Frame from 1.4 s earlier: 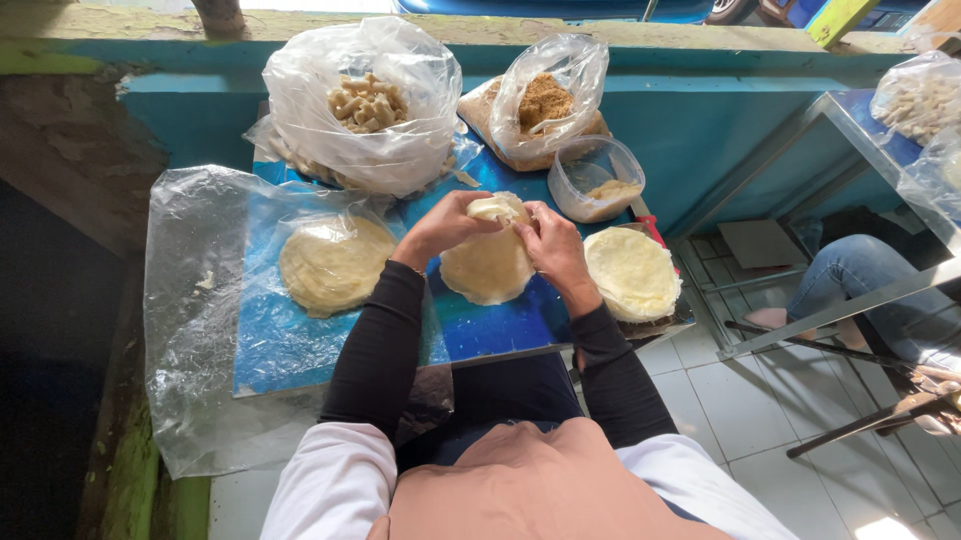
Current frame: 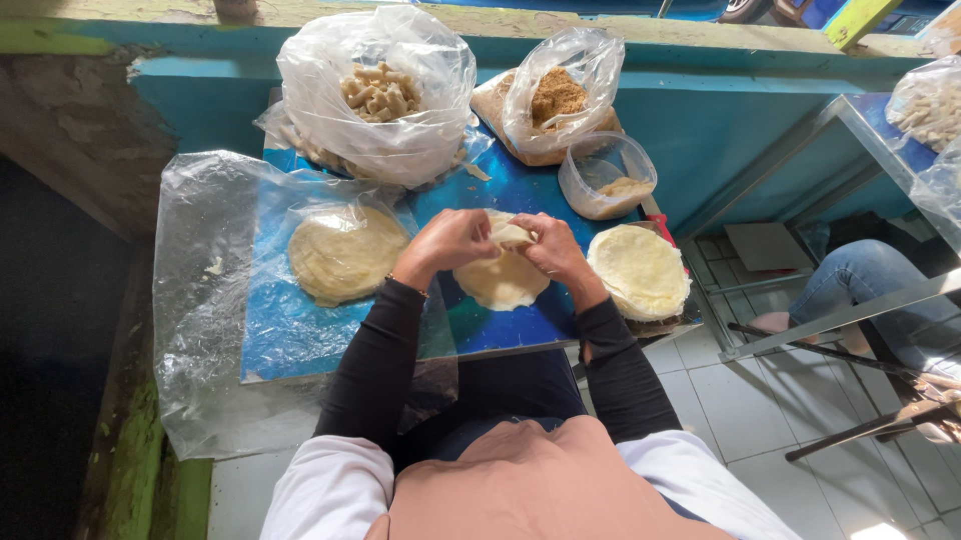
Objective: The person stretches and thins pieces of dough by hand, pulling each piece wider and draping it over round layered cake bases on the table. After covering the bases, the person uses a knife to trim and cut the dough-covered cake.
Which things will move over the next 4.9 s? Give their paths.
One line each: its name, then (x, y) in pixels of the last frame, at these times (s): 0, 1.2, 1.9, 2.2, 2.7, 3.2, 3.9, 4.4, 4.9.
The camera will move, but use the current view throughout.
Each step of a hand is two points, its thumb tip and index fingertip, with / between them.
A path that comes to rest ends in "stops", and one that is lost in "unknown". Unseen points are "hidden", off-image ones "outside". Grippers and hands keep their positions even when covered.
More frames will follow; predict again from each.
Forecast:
thin round dough sheet: (509, 234) (538, 204) (491, 244) (492, 257) (509, 251) (518, 261) (532, 234) (526, 248) (551, 257)
left hand: (492, 251)/(480, 239) (489, 242)/(480, 242) (465, 199)/(497, 212) (481, 237)/(499, 213) (496, 250)/(495, 241) (527, 248)/(503, 244) (511, 231)/(523, 207) (504, 229)/(509, 224) (548, 234)/(553, 232)
right hand: (507, 248)/(506, 220) (562, 178)/(558, 185) (489, 286)/(488, 270) (534, 231)/(540, 225) (546, 214)/(555, 200) (532, 217)/(536, 204) (567, 222)/(556, 194) (559, 238)/(550, 209) (587, 256)/(565, 246)

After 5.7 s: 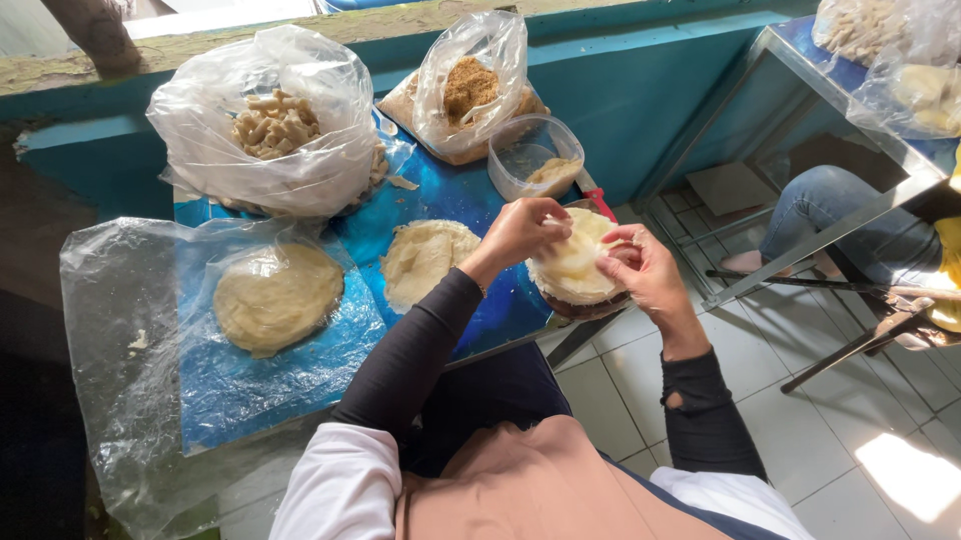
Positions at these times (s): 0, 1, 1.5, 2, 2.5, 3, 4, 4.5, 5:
thin round dough sheet: (428, 261) (428, 261) (428, 261) (428, 261) (433, 265) (465, 277) (490, 323) (469, 332) (495, 339)
left hand: (567, 231)/(567, 218) (551, 237)/(558, 211) (502, 240)/(496, 214) (442, 288)/(440, 278) (439, 218)/(432, 214) (453, 235)/(461, 236) (473, 295)/(492, 287) (473, 291)/(493, 303) (480, 301)/(505, 293)
right hand: (600, 259)/(606, 237) (590, 271)/(594, 251) (599, 260)/(598, 244) (479, 297)/(476, 284) (434, 267)/(458, 224) (511, 241)/(503, 238) (518, 302)/(503, 261) (511, 291)/(502, 288) (495, 292)/(501, 295)

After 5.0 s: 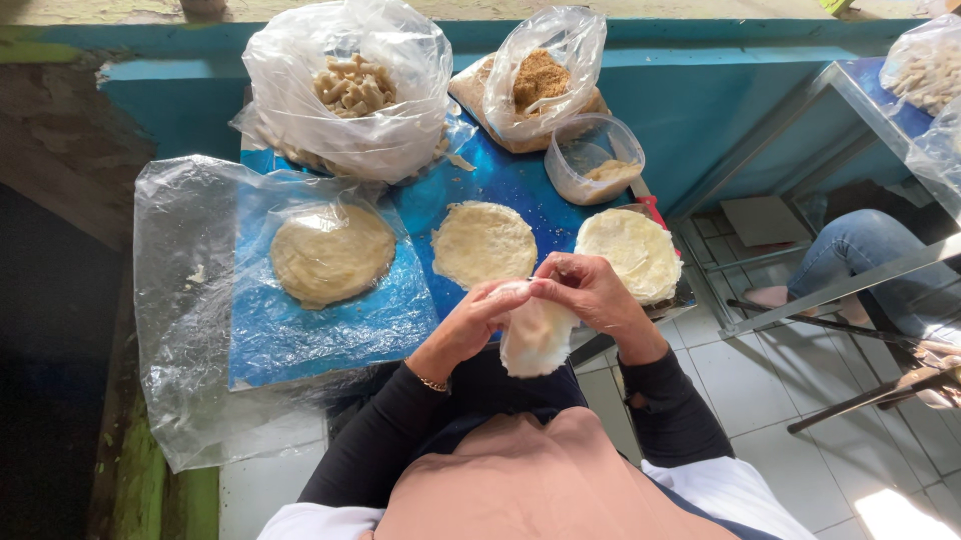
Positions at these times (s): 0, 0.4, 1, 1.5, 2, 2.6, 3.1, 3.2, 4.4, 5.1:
thin round dough sheet: (535, 328) (518, 306) (493, 290) (509, 284) (592, 288) (595, 318) (584, 305) (579, 298) (590, 315) (606, 318)
left hand: (519, 292)/(543, 288) (510, 284)/(530, 287) (471, 263)/(491, 262) (473, 257)/(496, 256) (568, 266)/(572, 266) (591, 295)/(596, 296) (586, 267)/(599, 263) (573, 259)/(588, 247) (567, 290)/(578, 291) (585, 300)/(597, 302)
right hand: (534, 285)/(538, 289) (547, 308)/(548, 279) (576, 327)/(567, 318) (638, 299)/(635, 293) (644, 293)/(635, 291) (639, 309)/(633, 298) (567, 374)/(555, 335) (576, 365)/(578, 325) (615, 338)/(613, 333) (632, 316)/(619, 308)

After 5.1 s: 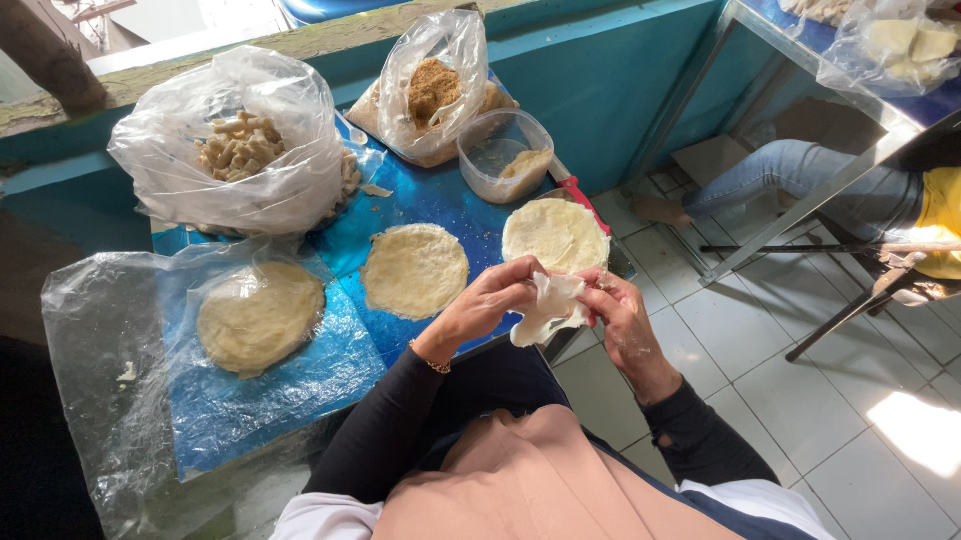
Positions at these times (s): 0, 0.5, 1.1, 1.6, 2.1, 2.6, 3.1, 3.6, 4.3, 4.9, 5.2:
thin round dough sheet: (548, 306) (559, 247) (562, 249) (556, 242) (558, 248) (581, 204) (561, 245) (563, 249) (551, 245) stops
left hand: (532, 290)/(545, 289) (538, 224)/(539, 200) (535, 233)/(540, 204) (554, 292)/(561, 281) (558, 272)/(551, 261) (576, 197)/(572, 194) (535, 218)/(535, 201) (533, 253)/(537, 221) (427, 309)/(420, 291) (428, 293)/(425, 285) (441, 310)/(430, 291)
right hand: (585, 293)/(571, 288) (590, 219)/(594, 220) (592, 226)/(603, 220) (582, 257)/(583, 247) (585, 249)/(591, 245) (623, 174)/(621, 177) (582, 199)/(580, 207) (585, 210)/(587, 200) (481, 303)/(476, 288) (465, 295)/(460, 282) (460, 298)/(454, 283)

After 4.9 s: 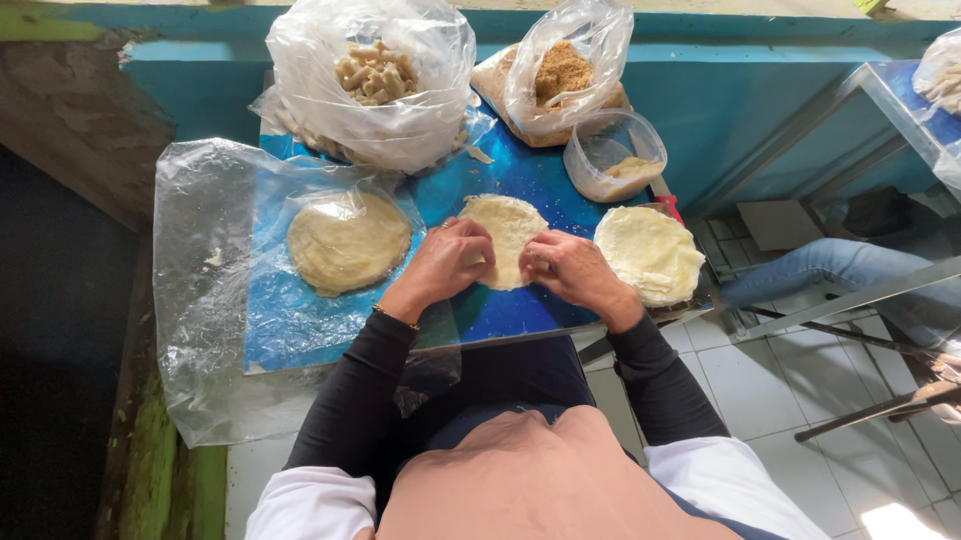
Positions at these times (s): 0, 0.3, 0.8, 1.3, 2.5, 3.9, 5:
thin round dough sheet: (503, 239) (503, 239) (503, 239) (495, 231) (499, 237) (501, 220) (508, 191)
left hand: (490, 269)/(489, 261) (498, 289)/(493, 268) (505, 286)/(496, 269) (521, 270)/(508, 260) (498, 250)/(494, 247) (515, 193)/(516, 185) (501, 194)/(500, 180)
right hand: (526, 282)/(525, 268) (521, 283)/(520, 267) (538, 276)/(536, 266) (525, 259)/(527, 252) (513, 271)/(517, 249) (516, 243)/(551, 198) (489, 202)/(498, 182)

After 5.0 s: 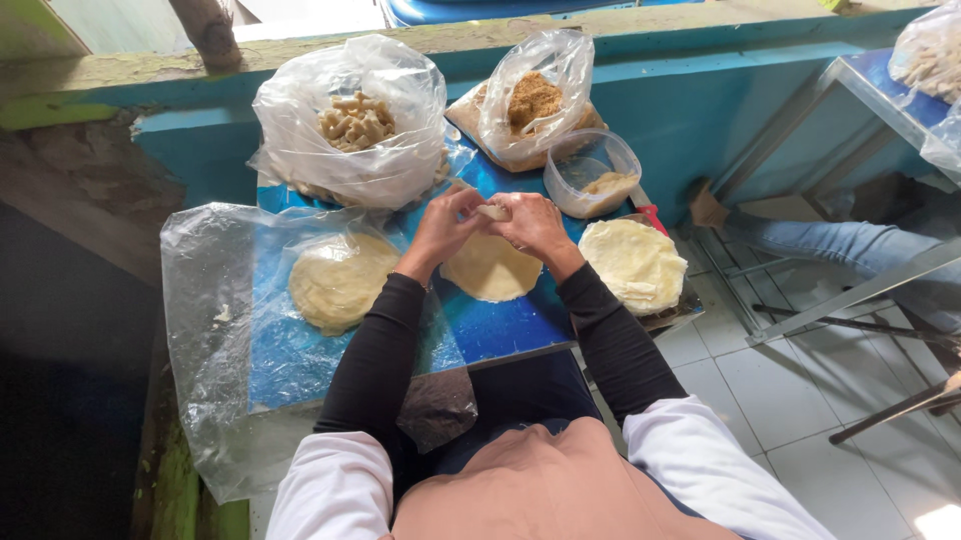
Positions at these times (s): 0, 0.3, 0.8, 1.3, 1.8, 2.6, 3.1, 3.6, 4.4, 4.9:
thin round dough sheet: (493, 214) (502, 213) (547, 197) (608, 263) (624, 272) (624, 276) (624, 273) (624, 269) (622, 278) (622, 277)
left hand: (490, 216)/(488, 203) (481, 229)/(469, 203) (485, 232)/(482, 198) (596, 237)/(601, 220) (595, 252)/(599, 247) (580, 281)/(592, 276) (567, 278)/(584, 279) (560, 268)/(565, 259) (600, 246)/(596, 241) (606, 230)/(609, 213)
right hand: (480, 226)/(488, 205) (500, 199)/(507, 194) (557, 187)/(552, 187) (603, 225)/(600, 226) (661, 268)/(652, 261) (651, 324)/(637, 299) (648, 330)/(636, 308) (650, 329)/(640, 308) (633, 259)/(636, 244) (637, 240)/(648, 231)

